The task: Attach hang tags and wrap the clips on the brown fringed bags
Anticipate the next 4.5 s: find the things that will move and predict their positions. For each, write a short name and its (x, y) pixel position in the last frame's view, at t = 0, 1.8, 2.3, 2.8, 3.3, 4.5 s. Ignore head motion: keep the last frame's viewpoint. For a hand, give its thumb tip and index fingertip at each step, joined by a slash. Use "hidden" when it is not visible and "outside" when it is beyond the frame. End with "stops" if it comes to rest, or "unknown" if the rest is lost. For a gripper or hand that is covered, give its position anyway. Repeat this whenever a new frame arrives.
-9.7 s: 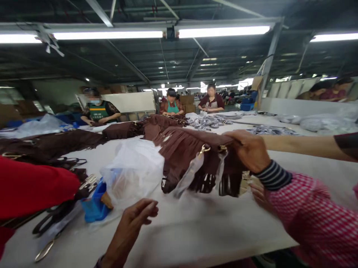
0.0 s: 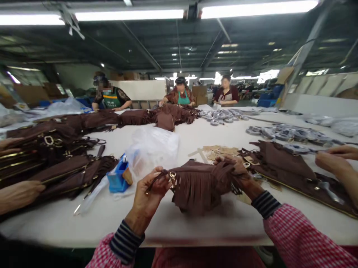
brown fringed bag: (199, 184) (197, 218) (185, 217) (187, 218) (188, 222) (194, 202)
left hand: (161, 175)/(161, 170) (170, 221)/(172, 221) (165, 208)/(167, 208) (164, 209)/(167, 207) (164, 210)/(166, 207) outside

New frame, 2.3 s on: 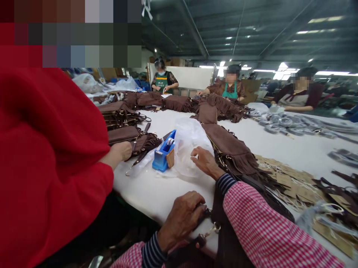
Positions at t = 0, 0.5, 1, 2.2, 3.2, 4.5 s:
brown fringed bag: (229, 231) (232, 234) (233, 240) (245, 220) (245, 220) (239, 208)
small clear plastic sleeve: hidden hidden hidden outside outside (180, 235)
left hand: (205, 207)/(206, 209) (203, 207)/(206, 207) (202, 208)/(205, 207) outside outside (178, 237)/(175, 250)
right hand: (194, 159)/(192, 157) (197, 163)/(196, 165) (199, 162)/(196, 165) outside outside (201, 223)/(202, 225)

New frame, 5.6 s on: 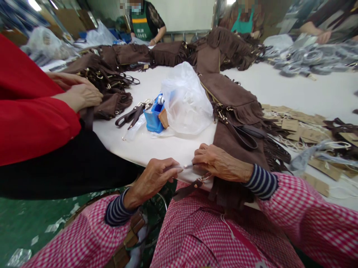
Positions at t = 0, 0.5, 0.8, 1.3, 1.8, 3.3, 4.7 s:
brown fringed bag: (234, 158) (238, 159) (239, 161) stops
small clear plastic sleeve: (183, 167) (192, 162) (199, 163) (201, 161) (204, 162) (202, 160) (203, 163)
left hand: (182, 170)/(181, 175) (193, 165)/(187, 172) (204, 162)/(198, 172) (213, 166)/(207, 170) (223, 161)/(213, 172) (207, 157)/(203, 163) (204, 156)/(202, 155)
right hand: (194, 167)/(196, 170) (208, 161)/(201, 152) (213, 158)/(204, 150) (214, 157)/(207, 152) (216, 155)/(209, 152) (206, 161)/(209, 164) (205, 162)/(205, 159)

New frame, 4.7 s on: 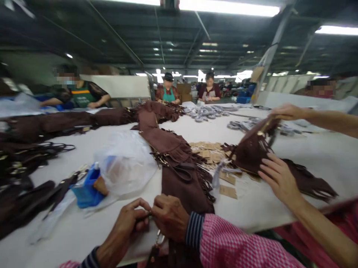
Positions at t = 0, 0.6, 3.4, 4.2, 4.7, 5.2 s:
brown fringed bag: (182, 194) (178, 192) hidden (174, 194) stops
left hand: (148, 207)/(148, 206) (149, 211)/(151, 218) unknown
right hand: (152, 212)/(151, 208) (152, 210)/(153, 215) (109, 194)/(120, 191) (153, 209)/(158, 214) (152, 211)/(156, 216) (152, 214)/(164, 222)

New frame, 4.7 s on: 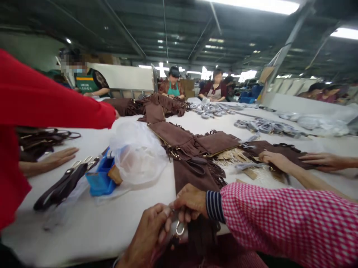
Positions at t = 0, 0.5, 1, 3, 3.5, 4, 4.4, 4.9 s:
brown fringed bag: (196, 194) (197, 193) (197, 194) (195, 180) (199, 191) (200, 200) (195, 189) (195, 201)
small clear plastic sleeve: (171, 210) (174, 212) (169, 207) (167, 213) (169, 209) (172, 205) (163, 211) (151, 214)
left hand: (173, 208)/(173, 223) (176, 211)/(173, 221) (169, 212)/(169, 222) (160, 211)/(161, 223) unknown
right hand: (171, 208)/(177, 214) (173, 211)/(185, 220) (171, 208)/(170, 212) (170, 201)/(168, 209) (169, 202)/(163, 206) (156, 187)/(150, 185) (166, 210)/(165, 211) (180, 200)/(174, 192)

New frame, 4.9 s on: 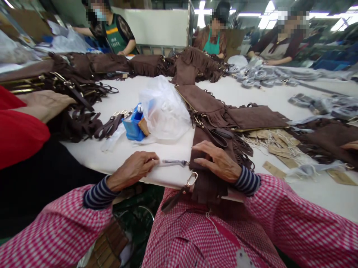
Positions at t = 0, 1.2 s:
brown fringed bag: (211, 164) (201, 169)
left hand: (158, 160)/(155, 168) (141, 148)/(143, 143)
right hand: (197, 160)/(192, 151) (167, 137)/(166, 137)

